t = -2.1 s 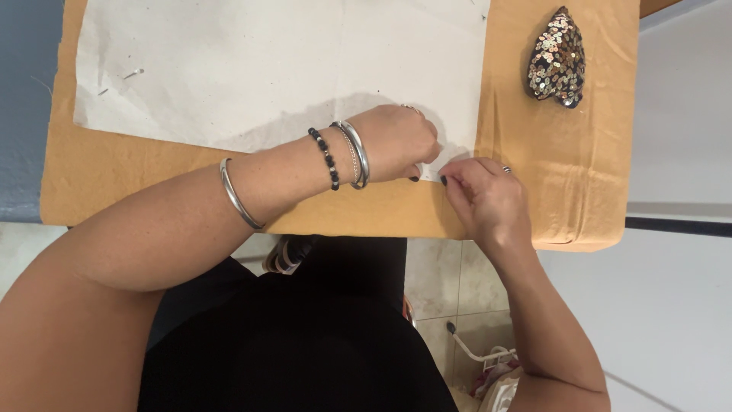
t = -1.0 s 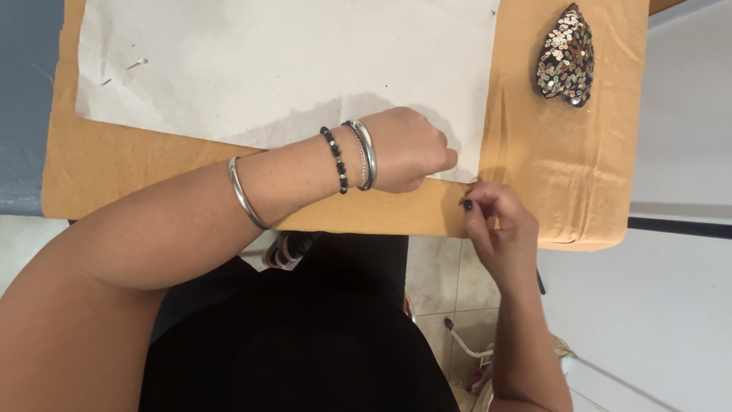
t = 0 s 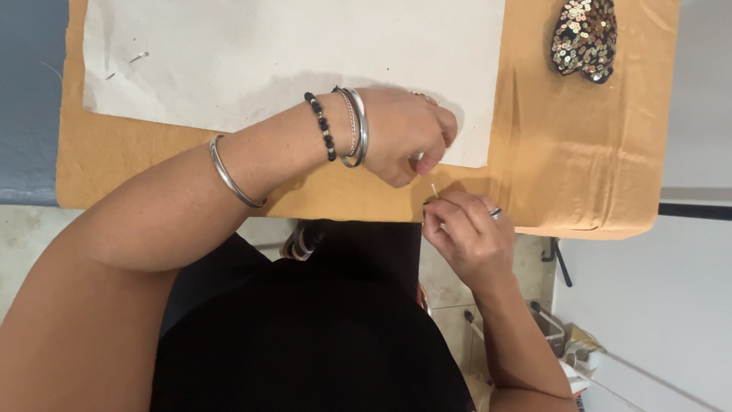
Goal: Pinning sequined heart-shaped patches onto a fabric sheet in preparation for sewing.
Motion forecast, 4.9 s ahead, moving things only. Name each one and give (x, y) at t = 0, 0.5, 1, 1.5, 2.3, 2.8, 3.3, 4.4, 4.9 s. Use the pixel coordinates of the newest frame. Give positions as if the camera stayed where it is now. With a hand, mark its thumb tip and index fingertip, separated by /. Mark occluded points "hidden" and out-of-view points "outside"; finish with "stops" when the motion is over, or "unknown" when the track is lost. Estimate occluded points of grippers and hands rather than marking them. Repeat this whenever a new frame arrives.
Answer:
small sewing pin: (433, 190) hidden hidden hidden (418, 180) (432, 166) (446, 151) hidden (442, 153)
left hand: (401, 174)/(412, 171) (401, 169)/(411, 164) (405, 176)/(410, 174) (413, 177)/(416, 172) (406, 176)/(412, 175) (411, 177)/(413, 177) (415, 175)/(417, 175) (416, 176)/(420, 175) (416, 149)/(424, 143)
right hand: (432, 203)/(429, 207) (438, 192)/(434, 197) (451, 184)/(450, 186) (416, 187)/(428, 179) (424, 184)/(428, 184) (482, 144)/(468, 143) (465, 150)/(455, 153) (452, 156)/(449, 152) (454, 156)/(450, 153)

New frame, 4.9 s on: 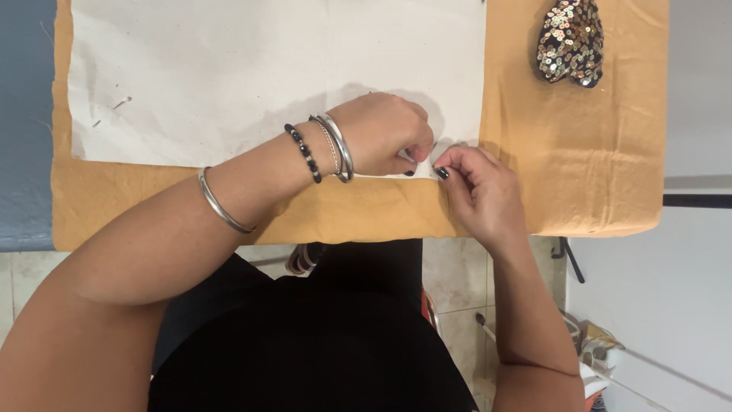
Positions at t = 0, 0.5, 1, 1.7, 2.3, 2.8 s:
left hand: (407, 165)/(415, 159) (401, 167)/(416, 159) (402, 156)/(411, 159) (404, 162)/(410, 160) (408, 173)/(417, 169) (426, 217)/(452, 178)
right hand: (444, 170)/(440, 168) (441, 167)/(436, 166) (438, 174)/(435, 168) (435, 170)/(427, 163) (486, 174)/(488, 157) (534, 195)/(564, 171)

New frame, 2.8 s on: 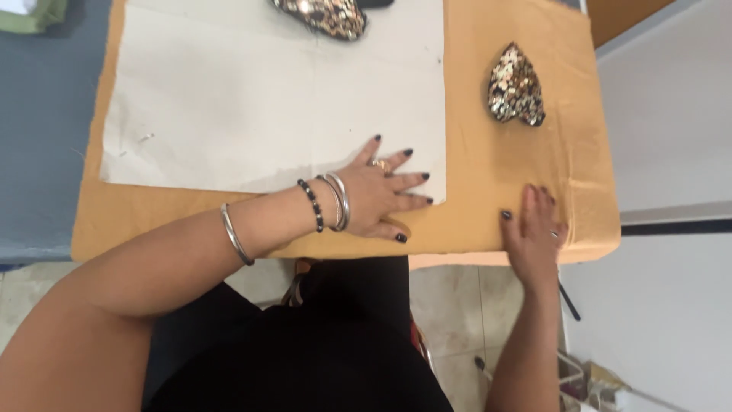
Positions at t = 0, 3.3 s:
left hand: (404, 238)/(425, 201) (121, 132)/(131, 85)
right hand: (504, 210)/(528, 186) (581, 216)/(586, 197)

